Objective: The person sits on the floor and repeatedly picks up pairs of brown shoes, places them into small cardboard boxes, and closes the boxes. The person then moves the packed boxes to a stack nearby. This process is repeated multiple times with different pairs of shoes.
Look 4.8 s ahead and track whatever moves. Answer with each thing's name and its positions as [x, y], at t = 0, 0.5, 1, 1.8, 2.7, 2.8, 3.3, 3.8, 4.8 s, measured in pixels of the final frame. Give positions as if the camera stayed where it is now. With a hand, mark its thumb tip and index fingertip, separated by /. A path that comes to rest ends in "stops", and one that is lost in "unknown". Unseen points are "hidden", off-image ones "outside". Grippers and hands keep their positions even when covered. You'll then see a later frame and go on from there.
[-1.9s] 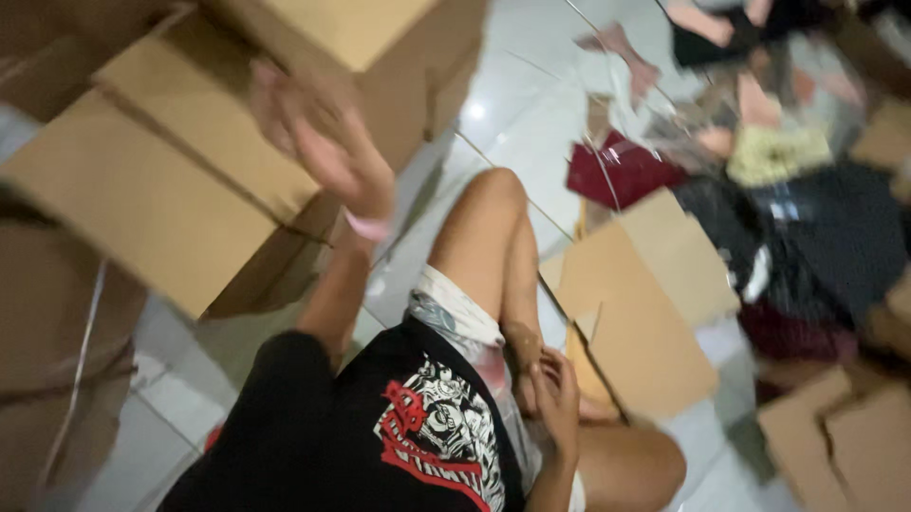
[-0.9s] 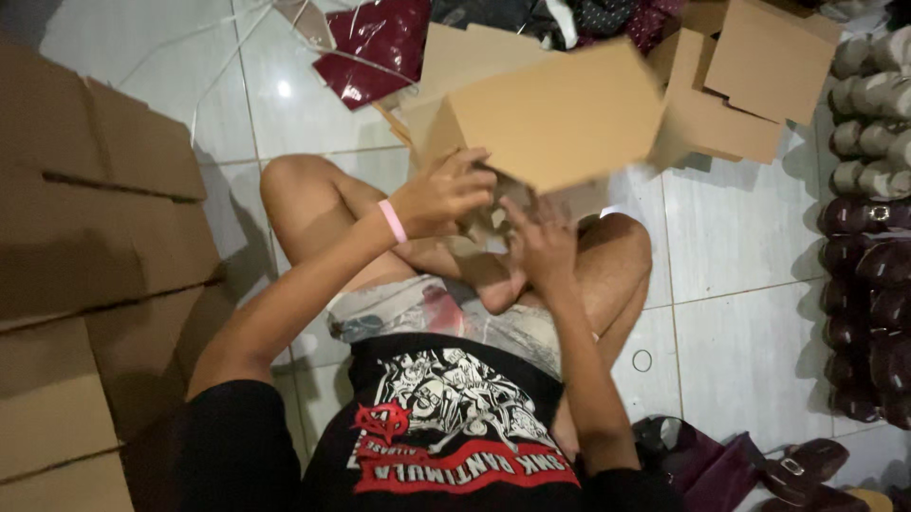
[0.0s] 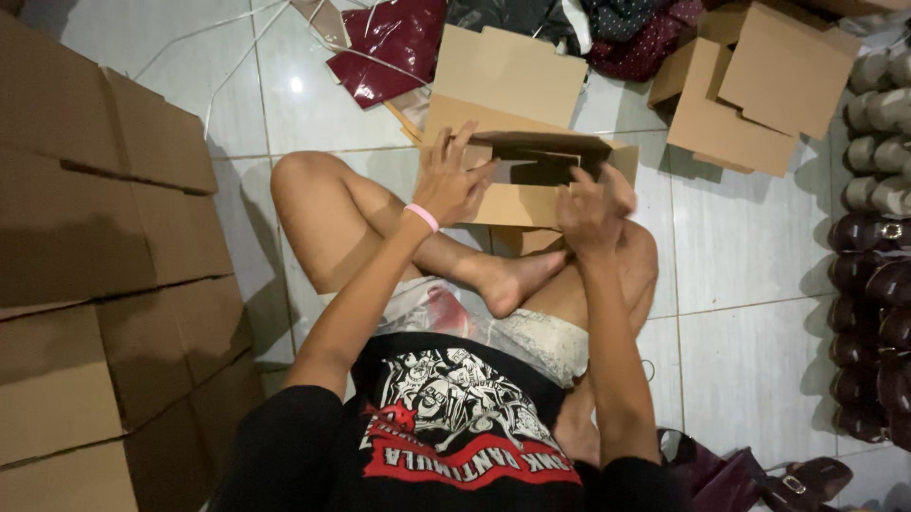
pair of brown buckled sandals: [809, 486] [809, 486] [809, 486] [809, 486] [809, 486] [809, 486] outside outside [575, 321]
left hand: [492, 190]/[496, 167] [486, 187]/[491, 179] [490, 193]/[480, 178] [439, 91]/[447, 88] [591, 309]/[606, 292] [607, 382]/[623, 368] [586, 397]/[601, 387] [597, 405]/[615, 394] [528, 285]/[560, 260]
right hand: [568, 188]/[585, 174] [563, 204]/[562, 188] [590, 176]/[622, 141] [596, 231]/[660, 186] [741, 431]/[781, 437] [756, 485]/[801, 503] [722, 501]/[777, 500] [735, 498]/outside [574, 422]/[569, 368]

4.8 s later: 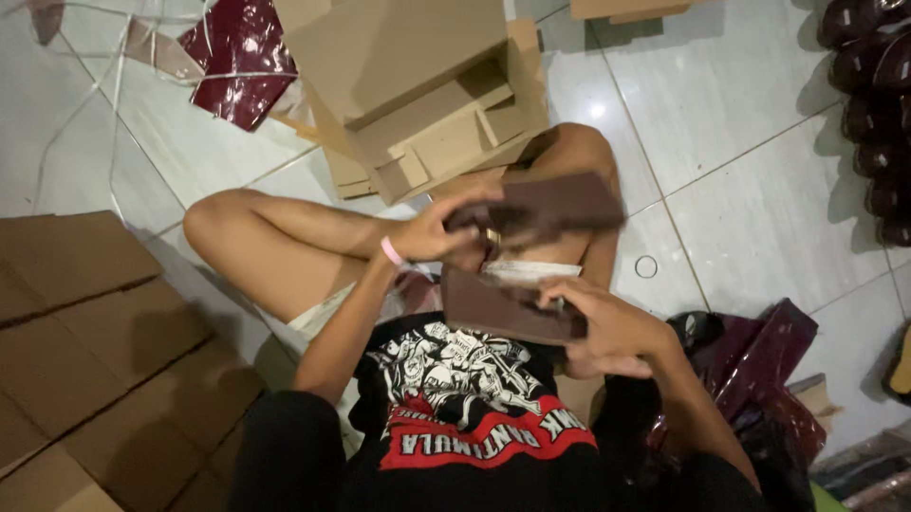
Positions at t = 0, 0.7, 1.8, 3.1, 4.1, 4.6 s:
small cardboard shoe box: [434, 114] [434, 114] [434, 114] [452, 115] [446, 95] [449, 101]
pair of brown buckled sandals: [527, 256] [526, 290] [466, 131] [461, 133] [438, 118] [442, 122]
left hand: [476, 233]/[497, 195] [482, 334]/[502, 238] [438, 196]/[435, 98] [428, 194]/[409, 124] [369, 138]/[349, 86] [379, 155]/[363, 93]
right hand: [571, 347]/[547, 299] [562, 333]/[562, 283] [529, 160]/[507, 76] [508, 162]/[479, 108] [536, 131]/[541, 74] [523, 160]/[524, 84]

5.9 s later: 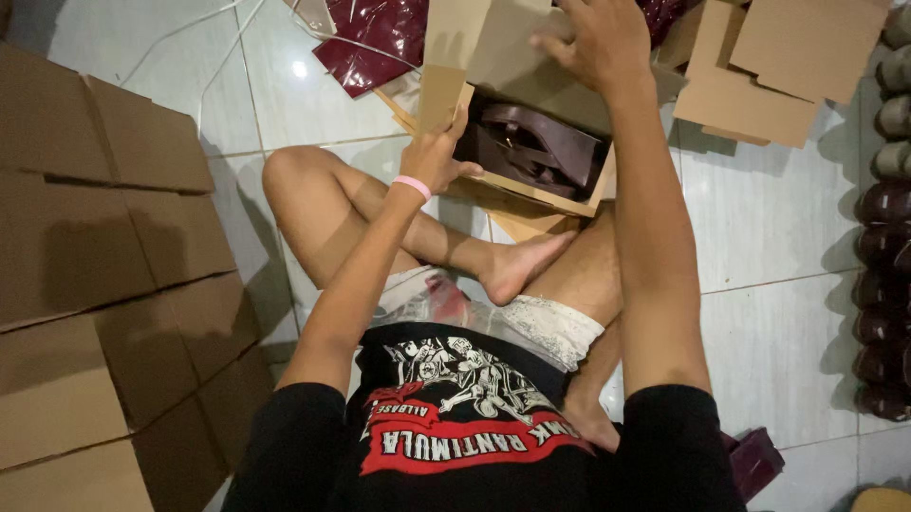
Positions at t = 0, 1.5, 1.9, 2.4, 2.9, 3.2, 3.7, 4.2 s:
small cardboard shoe box: [534, 131] [533, 147] [536, 143] [533, 136] [376, 131] [68, 342] [22, 373] [22, 373]
small cardboard shoe box: hidden [502, 88] [502, 88] [502, 88] [502, 88] [502, 88] [502, 88] [523, 116]
left hand: [477, 174]/[462, 103] [478, 189]/[497, 177] [480, 190]/[494, 179] [475, 194]/[476, 182] [411, 231]/[293, 206] [98, 428]/outside outside [484, 174]/[498, 162]
right hand: [536, 54]/[558, 0] [567, 226]/[543, 194] [559, 231]/[539, 195] [543, 202]/[555, 136] [439, 266]/[441, 162] [403, 261]/[370, 182] [451, 253]/[431, 222] [485, 261]/[485, 238]

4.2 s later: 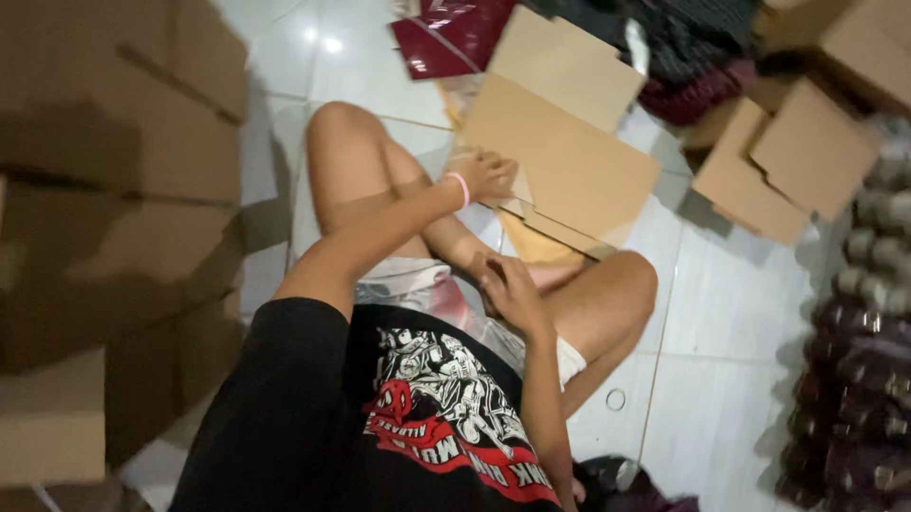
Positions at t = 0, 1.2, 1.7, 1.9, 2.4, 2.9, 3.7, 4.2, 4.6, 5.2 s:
small cardboard shoe box: [558, 156] [565, 181] [577, 187] [570, 184] [571, 189] [567, 191] [560, 170] [575, 182] stops
pair of brown buckled sandals: hidden hidden hidden hidden hidden hidden [869, 386] [869, 386] [864, 386] [664, 343]
left hand: [506, 198]/[521, 192] [509, 172]/[549, 149] [530, 177]/[530, 174] [528, 178]/[535, 172] [535, 181]/[536, 141] [538, 175]/[533, 152] [522, 74]/[503, 57] [599, 380]/[613, 361] [603, 373]/[613, 355] [633, 317]/[625, 288]
right hand: [487, 279]/[492, 258] [571, 200]/[596, 188] [632, 217]/[664, 212] [590, 222]/[602, 204] [633, 206]/[622, 193] [595, 202]/[644, 178] [572, 253]/[607, 227] [786, 375]/[834, 387] [797, 377]/[836, 390] [605, 360]/[653, 352]

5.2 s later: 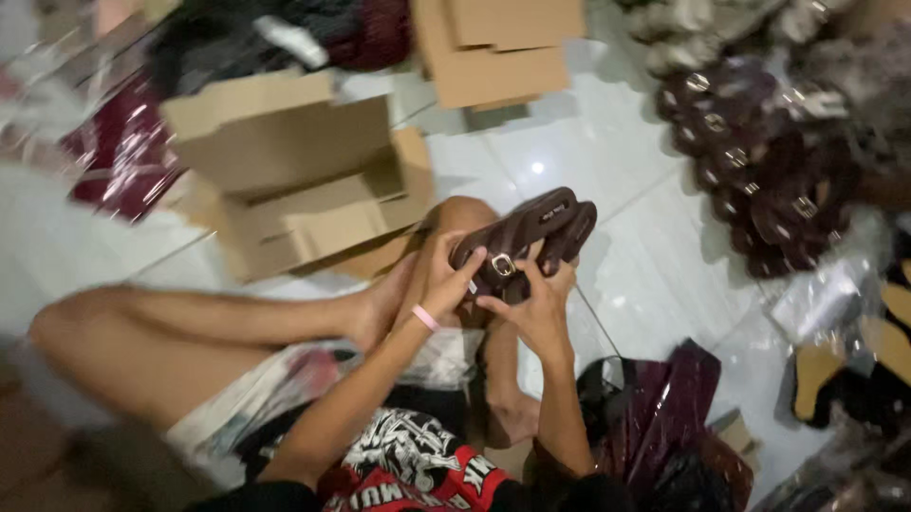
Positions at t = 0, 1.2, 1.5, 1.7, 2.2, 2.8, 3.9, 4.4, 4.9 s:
small cardboard shoe box: [302, 192] [302, 192] [302, 192] [302, 192] [302, 192] [302, 192] [302, 192] [302, 192] [334, 205]
pair of brown buckled sandals: [524, 249] [390, 355] [378, 371] [393, 365] [383, 351] [397, 346] [348, 212] stops
left hand: [486, 247]/[468, 226] [350, 353]/[357, 311] [356, 371]/[370, 327] [359, 439]/[373, 339] [364, 393]/[333, 308] [362, 404]/[329, 308] [327, 271]/[283, 183] [325, 272]/[292, 189] [319, 255]/[308, 208]
right hand: [486, 305]/[517, 266] [454, 405]/[432, 360] [440, 413]/[406, 311] [449, 407]/[408, 318] [440, 390]/[413, 305] [459, 388]/[422, 313] [412, 242]/[372, 165] [416, 253]/[389, 174] [405, 235]/[395, 177]

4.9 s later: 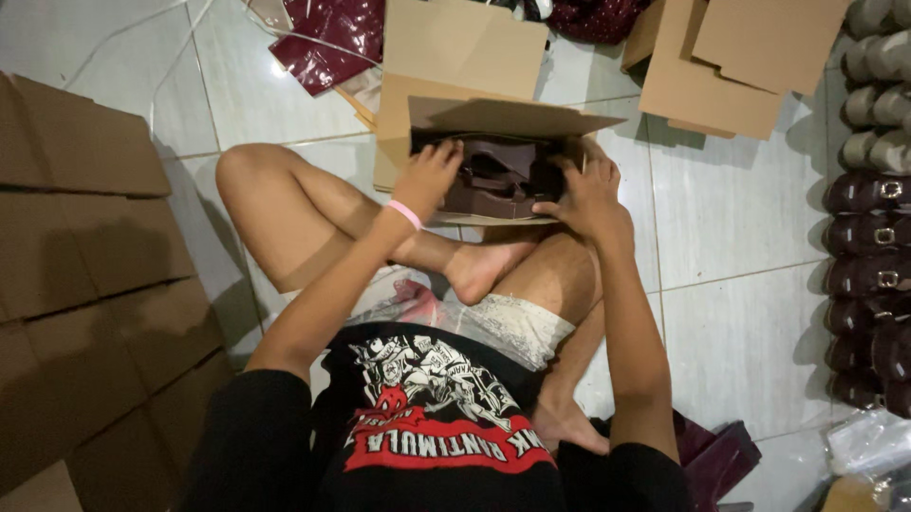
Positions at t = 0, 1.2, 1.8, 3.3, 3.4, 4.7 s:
small cardboard shoe box: [498, 159] [502, 122] [493, 118] [494, 129] [495, 130] [184, 265]
pair of brown buckled sandals: [495, 175] [497, 142] [486, 132] hidden hidden hidden
left hand: [444, 195]/[459, 149] [436, 179]/[431, 97] [447, 165]/[433, 91] [458, 181]/[472, 174] [455, 179]/[471, 174] [370, 203]/[259, 185]
right hand: [534, 213]/[552, 155] [545, 189]/[586, 131] [519, 135]/[559, 89] [536, 204]/[514, 169] [541, 204]/[515, 168] [412, 235]/[402, 131]

